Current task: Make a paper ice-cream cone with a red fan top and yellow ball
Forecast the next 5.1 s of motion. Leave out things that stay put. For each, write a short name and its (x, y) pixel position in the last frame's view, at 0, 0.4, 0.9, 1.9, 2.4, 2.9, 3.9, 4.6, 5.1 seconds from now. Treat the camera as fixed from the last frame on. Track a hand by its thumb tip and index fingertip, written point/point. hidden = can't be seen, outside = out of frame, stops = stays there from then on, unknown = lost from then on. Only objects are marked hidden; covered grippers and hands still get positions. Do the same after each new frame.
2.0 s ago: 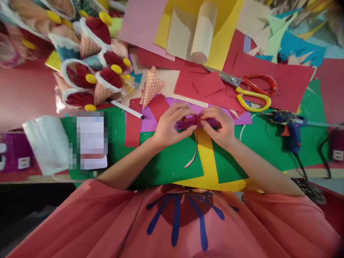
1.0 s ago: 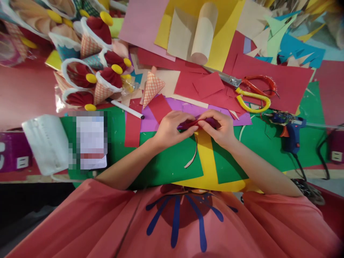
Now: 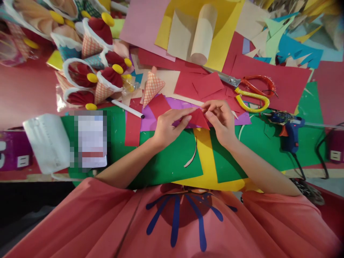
small folded red paper: (198, 119) (195, 117) (196, 117) (199, 123) (195, 125) (194, 125) (195, 129) (192, 124) (195, 123)
left hand: (192, 116)/(196, 111) (192, 117)/(196, 111) (192, 117)/(192, 110) (194, 122)/(193, 121) (190, 121)/(190, 124) (193, 120)/(190, 123) (198, 124)/(192, 125) (196, 119)/(187, 122) (199, 122)/(189, 125)
right hand: (207, 112)/(205, 113) (198, 119)/(197, 118) (202, 116)/(197, 117) (193, 127)/(195, 124) (193, 125)/(194, 125) (192, 125)/(193, 128) (198, 122)/(199, 129) (198, 124)/(196, 117) (195, 124)/(195, 127)

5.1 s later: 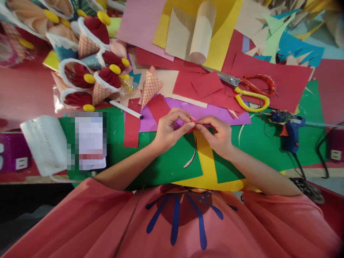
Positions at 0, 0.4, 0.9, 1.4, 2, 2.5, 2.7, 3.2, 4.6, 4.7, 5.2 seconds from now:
small folded red paper: (194, 123) (194, 126) (195, 127) (194, 122) (196, 125) (196, 128) (196, 130) (192, 135) (203, 111) (203, 111) (196, 119)
orange pen: hidden hidden hidden hidden hidden hidden hidden hidden (151, 80) (151, 82) (212, 112)
left hand: (198, 123)/(188, 125) (196, 120)/(193, 118) (197, 122)/(193, 120) (194, 115)/(189, 114) (196, 117)/(190, 121) (197, 120)/(193, 124) (198, 124)/(192, 126) (193, 122)/(184, 133) (156, 93)/(151, 91) (156, 91)/(151, 92) (194, 125)/(196, 118)
right hand: (194, 125)/(195, 128) (196, 123)/(194, 125) (198, 123)/(195, 126) (195, 119)/(197, 124) (197, 120)/(199, 127) (193, 123)/(197, 130) (194, 124)/(197, 131) (191, 129)/(196, 137) (203, 114)/(203, 112) (204, 113)/(203, 109) (204, 117)/(209, 115)

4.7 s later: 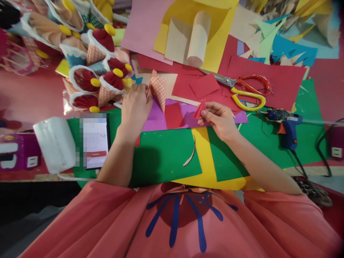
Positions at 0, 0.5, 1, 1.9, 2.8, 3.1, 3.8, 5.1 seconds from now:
small folded red paper: (200, 110) (193, 117) (185, 119) (194, 118) (193, 119) (194, 123) (188, 122) (187, 123)
orange pen: (151, 85) (208, 110) (207, 110) (210, 119) (207, 124) (209, 117) (205, 116) (203, 117)
left hand: (156, 94)/(152, 94) (191, 123)/(193, 117) (192, 118)/(195, 108) (194, 124)/(197, 109) (190, 117)/(195, 114) (192, 123)/(198, 116) (190, 116)/(191, 115) (190, 116)/(178, 107)
right hand: (200, 112)/(201, 108) (201, 115)/(206, 114) (196, 119)/(199, 113) (196, 117)/(198, 116) (195, 122)/(199, 115) (195, 119)/(200, 115) (191, 120)/(194, 118) (192, 122)/(194, 120)

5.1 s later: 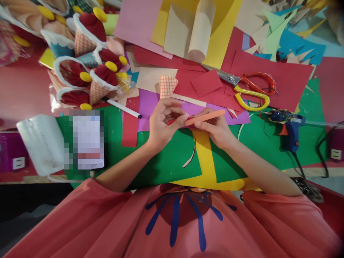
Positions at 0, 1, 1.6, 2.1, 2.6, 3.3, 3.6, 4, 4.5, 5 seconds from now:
small folded red paper: (188, 124) (192, 123) (192, 122) (193, 121) (193, 122) (195, 123) (195, 123) (197, 126) (192, 122) (193, 123)
orange pen: (205, 118) (209, 116) (208, 114) (207, 113) (207, 113) (209, 112) (210, 112) (208, 114) (206, 109) hidden
left hand: (191, 116)/(179, 106) (196, 120)/(188, 117) (196, 117)/(190, 120) (196, 117)/(187, 118) (196, 119)/(190, 119) (197, 122)/(193, 119) (198, 123)/(192, 119) (200, 124)/(190, 122) (198, 120)/(188, 119) (201, 124)/(191, 122)
right hand: (193, 122)/(196, 120) (195, 124)/(195, 117) (193, 122)/(195, 112) (196, 118)/(196, 114) (197, 118)/(196, 115) (196, 119)/(196, 117) (197, 118)/(196, 117) (194, 119)/(194, 120) (196, 125)/(192, 116) (196, 124)/(191, 122)

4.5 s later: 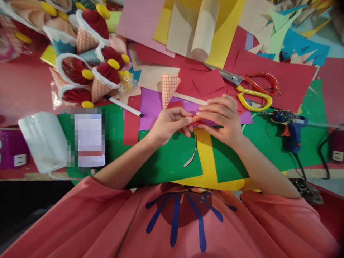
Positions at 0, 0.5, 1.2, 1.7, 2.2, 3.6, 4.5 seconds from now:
orange pen: (209, 109) hidden hidden hidden hidden (213, 99) (213, 99)
left hand: (200, 120)/(190, 119) (204, 124)/(193, 122) (203, 125)/(193, 125) (197, 130)/(193, 129) (195, 134)/(189, 137) (196, 128)/(193, 127) (196, 120)/(194, 116)
right hand: (198, 125)/(194, 115) (198, 124)/(193, 122) (198, 127)/(195, 125) (196, 129)/(195, 129) (195, 130)/(197, 134) (196, 125)/(199, 128) (200, 122)/(200, 125)

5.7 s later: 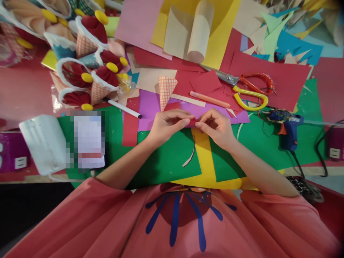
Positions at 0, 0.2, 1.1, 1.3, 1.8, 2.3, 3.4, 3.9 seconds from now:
left hand: (193, 120)/(193, 119) (193, 123)/(193, 118) (195, 127)/(197, 124) (194, 127)/(196, 126) (192, 123)/(192, 110) (194, 125)/(193, 111) (189, 120)/(190, 109) (188, 118)/(190, 113)
right hand: (194, 124)/(201, 125) (195, 126)/(201, 124) (196, 121)/(206, 123) (196, 122)/(205, 125) (197, 117)/(203, 112) (202, 114)/(202, 108) (196, 121)/(192, 112) (198, 120)/(194, 112)

